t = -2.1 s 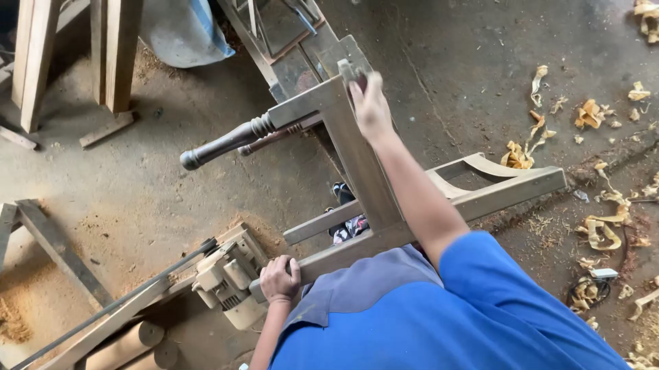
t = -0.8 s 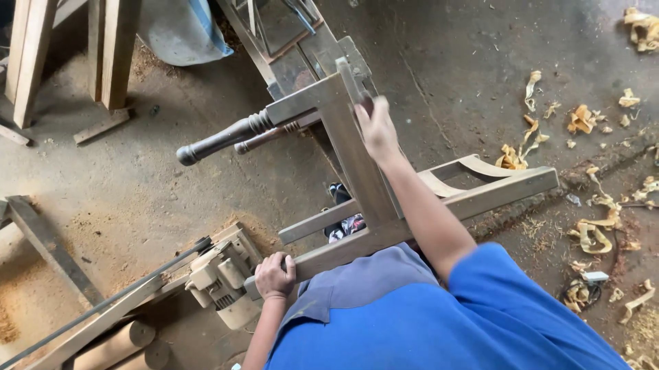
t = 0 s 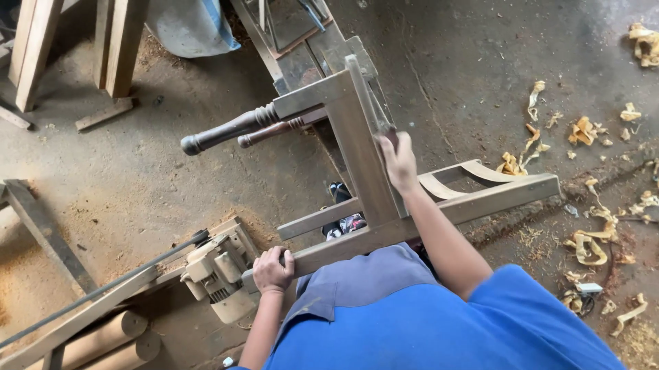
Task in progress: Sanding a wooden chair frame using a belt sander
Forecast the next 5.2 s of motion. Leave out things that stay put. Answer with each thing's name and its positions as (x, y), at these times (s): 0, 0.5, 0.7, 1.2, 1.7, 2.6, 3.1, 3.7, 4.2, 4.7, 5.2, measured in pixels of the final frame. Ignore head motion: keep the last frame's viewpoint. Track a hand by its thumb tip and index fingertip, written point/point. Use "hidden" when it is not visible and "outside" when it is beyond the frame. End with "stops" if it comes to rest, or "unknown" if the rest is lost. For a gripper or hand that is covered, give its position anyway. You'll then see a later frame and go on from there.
folded reddish-brown sandpaper: (389, 138) (359, 57) (384, 119) (356, 57) (389, 150) (383, 126) (383, 123) (378, 100) (367, 81) (425, 205) (366, 65)
right hand: (382, 135)/(392, 140) (354, 56)/(369, 62) (375, 115)/(387, 120) (348, 56)/(365, 57) (380, 150)/(392, 151) (376, 127)/(386, 124) (379, 122)/(382, 122) (369, 100)/(380, 103) (359, 83)/(374, 82) (425, 203)/(434, 203) (359, 63)/(371, 67)

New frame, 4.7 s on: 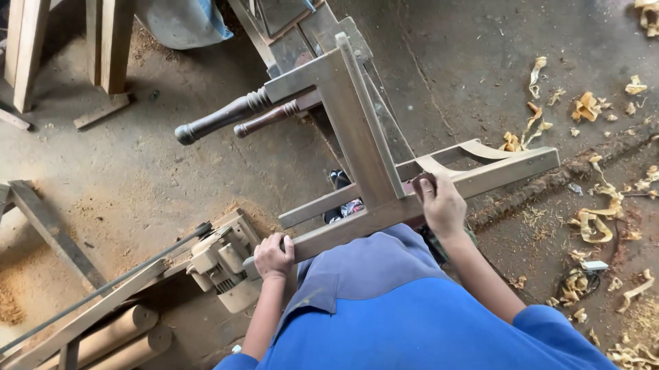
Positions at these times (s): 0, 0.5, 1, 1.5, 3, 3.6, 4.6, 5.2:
folded reddish-brown sandpaper: (423, 184) (356, 43) (411, 177) (347, 37) (358, 56) (384, 138) (427, 200) (406, 197)
left hand: (288, 237)/(285, 240) (287, 239)/(286, 241) (289, 237)/(285, 239) (287, 237)/(285, 239) (289, 236)/(286, 239) (287, 238)/(284, 240) (330, 139)/(306, 122) (339, 226)/(321, 231)
right hand: (422, 181)/(432, 182) (348, 41)/(361, 45) (411, 171)/(416, 170) (338, 39)/(357, 34) (351, 54)/(359, 60) (373, 135)/(386, 143) (421, 192)/(424, 192) (395, 193)/(410, 198)

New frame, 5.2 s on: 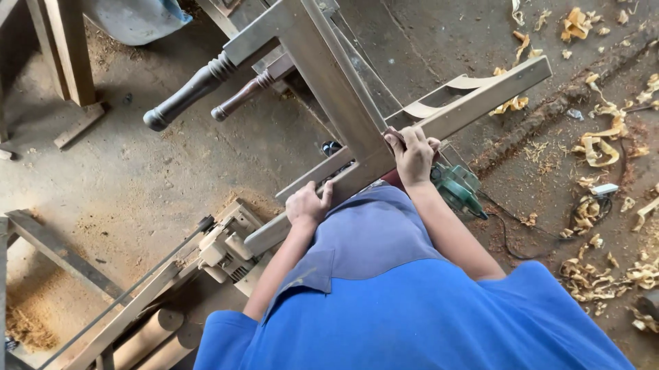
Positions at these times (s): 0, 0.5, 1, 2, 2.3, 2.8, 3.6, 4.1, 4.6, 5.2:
folded reddish-brown sandpaper: (395, 138) (383, 119) (392, 136) (377, 113) (389, 126) (376, 113) (403, 144) (395, 136) (391, 128) (395, 136)
right hand: (383, 135)/(400, 138) (374, 116)/(388, 123) (382, 134)/(397, 141) (369, 109)/(380, 113) (378, 120)/(389, 122) (368, 110)/(379, 114) (389, 144)/(405, 144) (383, 136)/(400, 141) (380, 129)/(396, 130) (388, 133)/(403, 143)

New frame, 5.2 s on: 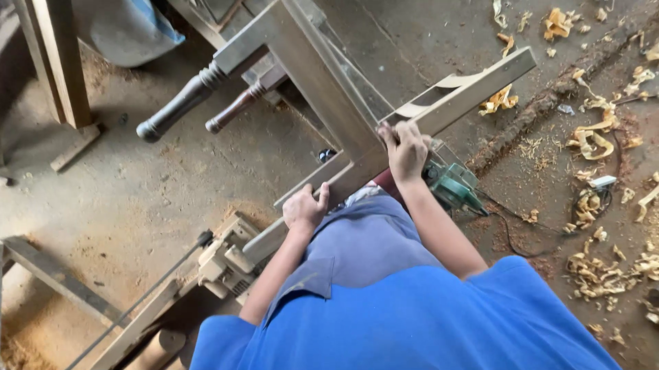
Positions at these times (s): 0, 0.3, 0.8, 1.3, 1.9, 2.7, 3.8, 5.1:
folded reddish-brown sandpaper: (387, 132) (393, 142) (380, 120) (370, 107) (313, 24) (334, 52) (300, 3) (432, 151)
left hand: (327, 185)/(314, 197) (328, 185)/(315, 198) (327, 185)/(314, 196) (326, 185)/(314, 196) (326, 187)/(314, 198) (325, 186)/(313, 197) (327, 188)/(314, 198) (400, 181)/(377, 134)
right hand: (380, 129)/(396, 138) (382, 140)/(399, 146) (370, 119)/(386, 123) (360, 106)/(377, 110) (302, 19)/(320, 24) (325, 51)/(341, 55) (287, 4)/outside (428, 154)/(442, 147)

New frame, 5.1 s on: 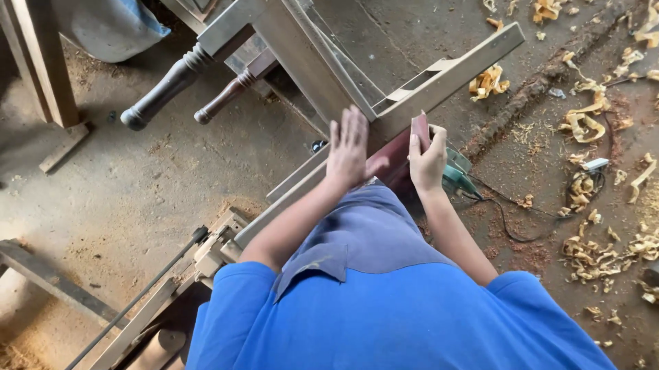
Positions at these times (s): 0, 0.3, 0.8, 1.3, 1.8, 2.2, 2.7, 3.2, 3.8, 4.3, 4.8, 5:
folded reddish-brown sandpaper: (420, 131) (354, 141) (357, 141) (339, 120) (347, 129) (354, 141) (352, 137) (323, 128) (333, 148) (345, 158) (341, 138) (343, 153)
left hand: (389, 163)/(364, 116) (326, 194)/(325, 184) (299, 189)/(289, 191) stops
right hand: (416, 134)/(429, 126) (365, 145)/(359, 134) (373, 149)/(363, 136) (345, 134)/(343, 115) (355, 140)/(352, 124) (361, 157)/(360, 138) (360, 151)/(358, 134) (330, 140)/(326, 126) (344, 162)/(337, 145) (355, 174)/(350, 154) (343, 156)/(348, 134) (358, 170)/(349, 150)

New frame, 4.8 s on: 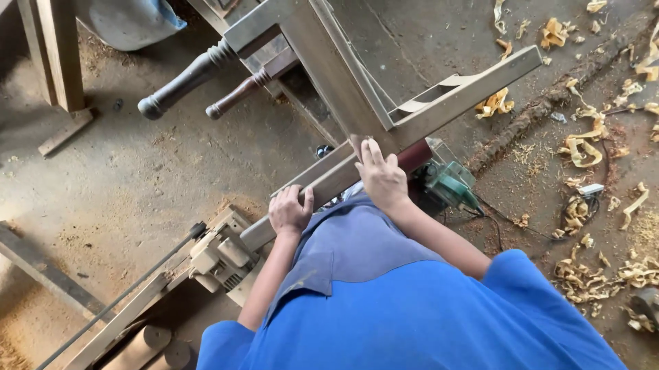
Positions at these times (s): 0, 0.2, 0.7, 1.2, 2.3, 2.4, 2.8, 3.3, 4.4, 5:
wooden chair frame: (336, 82) (335, 82) (336, 78) (333, 77) (331, 75) (327, 70) (334, 76) (335, 76) (335, 84) (337, 82)
folded reddish-brown sandpaper: (359, 144) (361, 159) (367, 152) (360, 120) (345, 110) (318, 69) (358, 152) (319, 121) (346, 170) (391, 138)
right hand: (360, 162)/(367, 141) (374, 177)/(368, 156) (384, 168)/(374, 147) (379, 142)/(366, 117) (362, 127)/(348, 103) (339, 90)/(322, 62) (378, 163)/(364, 148) (344, 127)/(320, 113) (372, 180)/(351, 167) (410, 163)/(394, 141)

